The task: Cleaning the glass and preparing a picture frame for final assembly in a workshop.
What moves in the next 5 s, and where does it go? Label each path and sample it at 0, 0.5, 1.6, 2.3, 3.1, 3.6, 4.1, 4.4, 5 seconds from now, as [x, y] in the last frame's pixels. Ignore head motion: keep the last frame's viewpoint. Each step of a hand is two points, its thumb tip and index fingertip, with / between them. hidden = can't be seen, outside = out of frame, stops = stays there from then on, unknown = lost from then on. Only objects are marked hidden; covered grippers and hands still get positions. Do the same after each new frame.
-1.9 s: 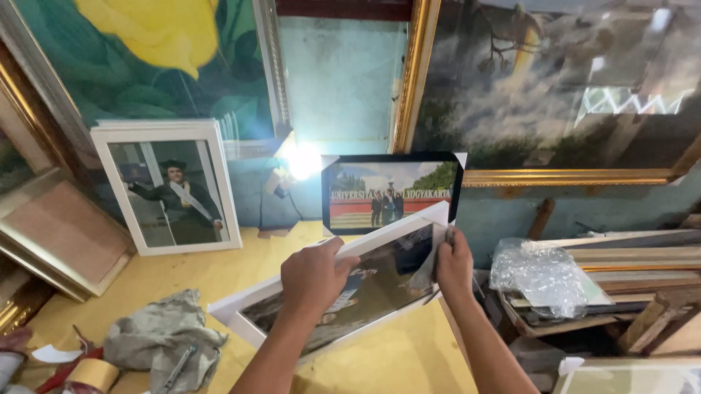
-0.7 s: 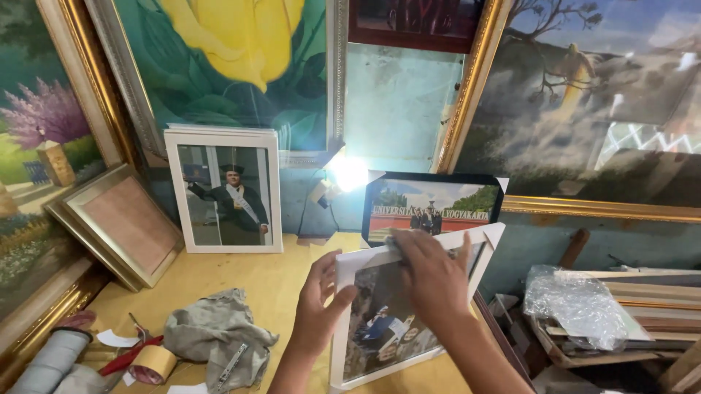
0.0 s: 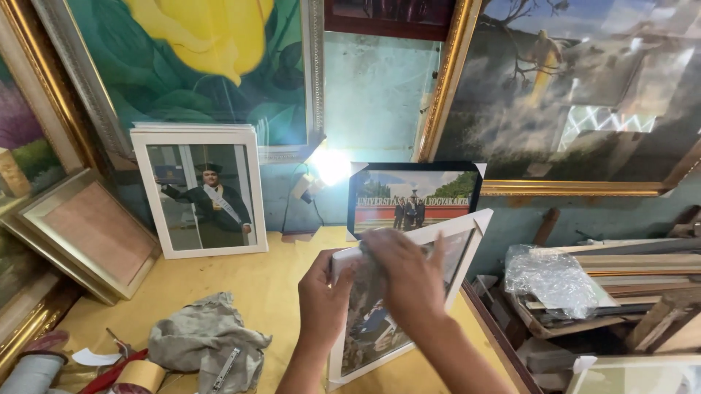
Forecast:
white-framed graduation couple photo: [396, 303] [406, 299] [405, 292] [416, 276] [370, 311] [351, 345] [343, 356] [339, 360] [335, 357]
small grey wiping cloth: [370, 258] [388, 248] hidden [473, 234] [380, 236] hidden hidden hidden hidden
left hand: [351, 264]/[353, 259] [365, 252]/[355, 250] [360, 244]/[351, 247] [340, 255]/[329, 267] [314, 288]/[289, 280] [280, 349]/[269, 340] stops
right hand: [382, 263]/[364, 234] [420, 271]/[392, 231] [425, 247]/[393, 217] [479, 194]/[467, 191] [380, 239]/[371, 228] [321, 315]/[306, 286] [309, 334]/[290, 299] [353, 312]/[341, 284] [348, 308]/[336, 282]

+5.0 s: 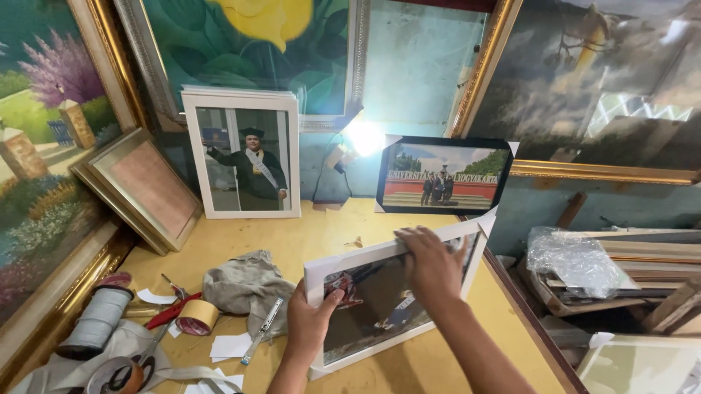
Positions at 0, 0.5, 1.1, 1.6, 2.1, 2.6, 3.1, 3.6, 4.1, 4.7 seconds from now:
white-framed graduation couple photo: [392, 299] [394, 298] [393, 296] [390, 292] [400, 303] [410, 298] [403, 300] [403, 303] [397, 300] [393, 303]
small grey wiping cloth: hidden [330, 280] [440, 249] [509, 229] [371, 296] [383, 295] [401, 279] [416, 274] [415, 266] [398, 268]
left hand: [340, 291]/[331, 282] [336, 290]/[328, 277] [338, 287]/[325, 282] [328, 307]/[324, 317] [338, 286]/[342, 295] [323, 286]/[347, 274] [316, 290]/[341, 281] [317, 288]/[340, 283] [315, 285]/[339, 280] [312, 285]/[337, 281]
right hand: [406, 256]/[394, 233] [345, 276]/[328, 246] [395, 256]/[377, 232] [528, 220]/[524, 204] [382, 318]/[365, 295] [382, 318]/[369, 290] [393, 294]/[393, 274] [397, 280]/[402, 269] [398, 261]/[408, 259] [386, 268]/[391, 262]

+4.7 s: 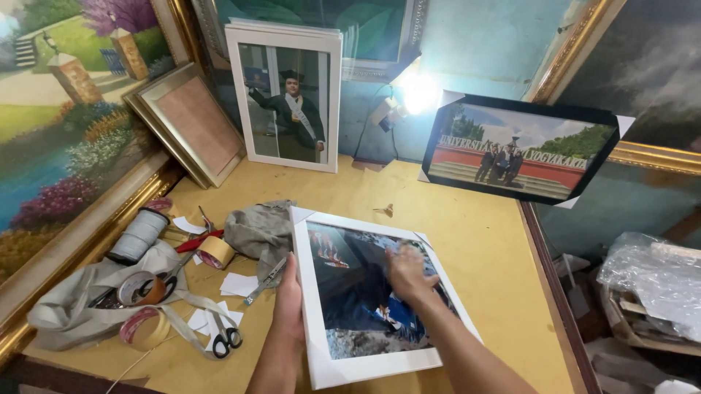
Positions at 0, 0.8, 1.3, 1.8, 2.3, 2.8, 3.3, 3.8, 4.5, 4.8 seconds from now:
white-framed graduation couple photo: [379, 290] [382, 283] [385, 287] [390, 285] [391, 286] [395, 289] [398, 287] [399, 287] [399, 294] [405, 295]
small grey wiping cloth: [403, 251] [358, 285] [349, 283] [365, 283] [397, 284] [439, 298] [469, 327] [472, 348] [391, 289] [446, 295]
left hand: [292, 252]/[325, 252] [302, 240]/[324, 237] [309, 243]/[329, 239] [319, 238]/[333, 234] [329, 237]/[338, 239] [333, 244]/[340, 245] [340, 250]/[341, 249] [342, 246]/[344, 244] [344, 248]/[332, 246] [345, 246]/[330, 243]
right hand: [385, 248]/[400, 242] [351, 317]/[356, 280] [339, 307]/[349, 273] [356, 308]/[365, 278] [379, 296]/[393, 275] [416, 302]/[432, 288] [448, 336]/[455, 315] [464, 354]/[460, 332] [379, 309]/[384, 285] [430, 290]/[438, 282]

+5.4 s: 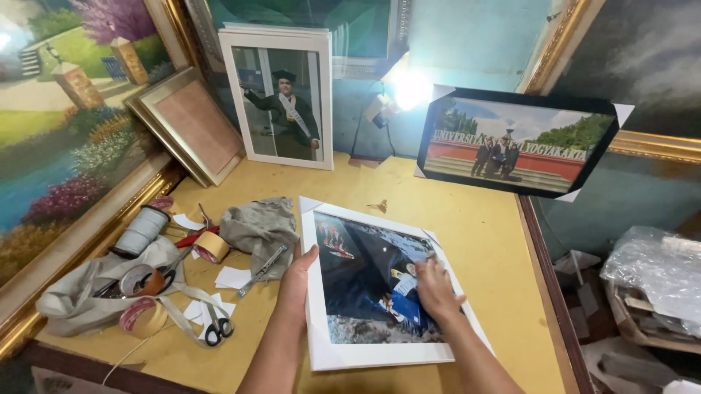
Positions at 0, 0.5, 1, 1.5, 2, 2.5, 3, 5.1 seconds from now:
white-framed graduation couple photo: [383, 285] [408, 284] [398, 290] [371, 282] [329, 254] [319, 245] [318, 245] [542, 209]
small grey wiping cloth: [429, 263] [408, 238] [352, 246] [307, 227] [306, 205] [278, 218] [376, 247] hidden
left hand: [318, 246]/[314, 233] [316, 239]/[347, 246] [295, 249]/[323, 238] [264, 243]/[300, 227] [251, 213]/[287, 206] [252, 204]/[287, 200] [272, 203]/[293, 216] [332, 234]/[344, 232]
right hand: [414, 257]/[422, 261] [398, 244]/[403, 234] [348, 267]/[346, 239] [301, 249]/[307, 222] [296, 207]/[314, 196] [259, 237]/[279, 217] [358, 234]/[382, 237] [603, 244]/[582, 249]

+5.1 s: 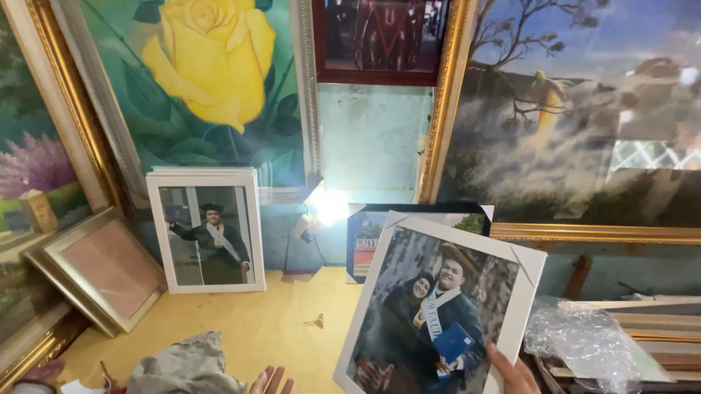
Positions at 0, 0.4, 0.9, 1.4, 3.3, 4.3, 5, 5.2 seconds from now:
white-framed graduation couple photo: [438, 315] [424, 330] [440, 333] [430, 305] [404, 251] stops
left hand: [260, 374]/[275, 367] [273, 357]/[286, 349] [310, 350]/[325, 347] [358, 308]/[364, 313] [353, 299]/[357, 304] [244, 270]/[254, 262] [226, 223]/[222, 222] [236, 196]/[227, 187]
right hand: [490, 339]/[481, 344] [475, 339]/[468, 356] [449, 345]/[457, 349] [440, 309]/[446, 309] [394, 241]/[397, 240] [183, 383]/[130, 347] outside [267, 299]/[250, 289]

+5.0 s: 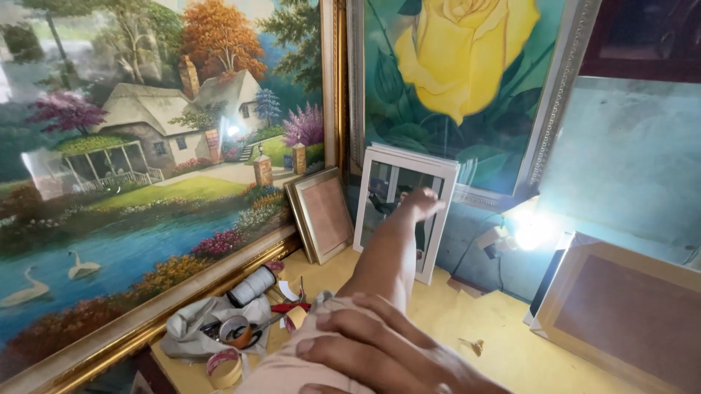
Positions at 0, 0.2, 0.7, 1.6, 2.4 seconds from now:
left hand: [444, 203]/[437, 201] [463, 179]/[453, 169] outside outside [482, 296]/[482, 260]
right hand: outside/[299, 341] [480, 296]/[467, 278] [597, 223]/[597, 225] outside/[680, 205] [493, 335]/[509, 299]

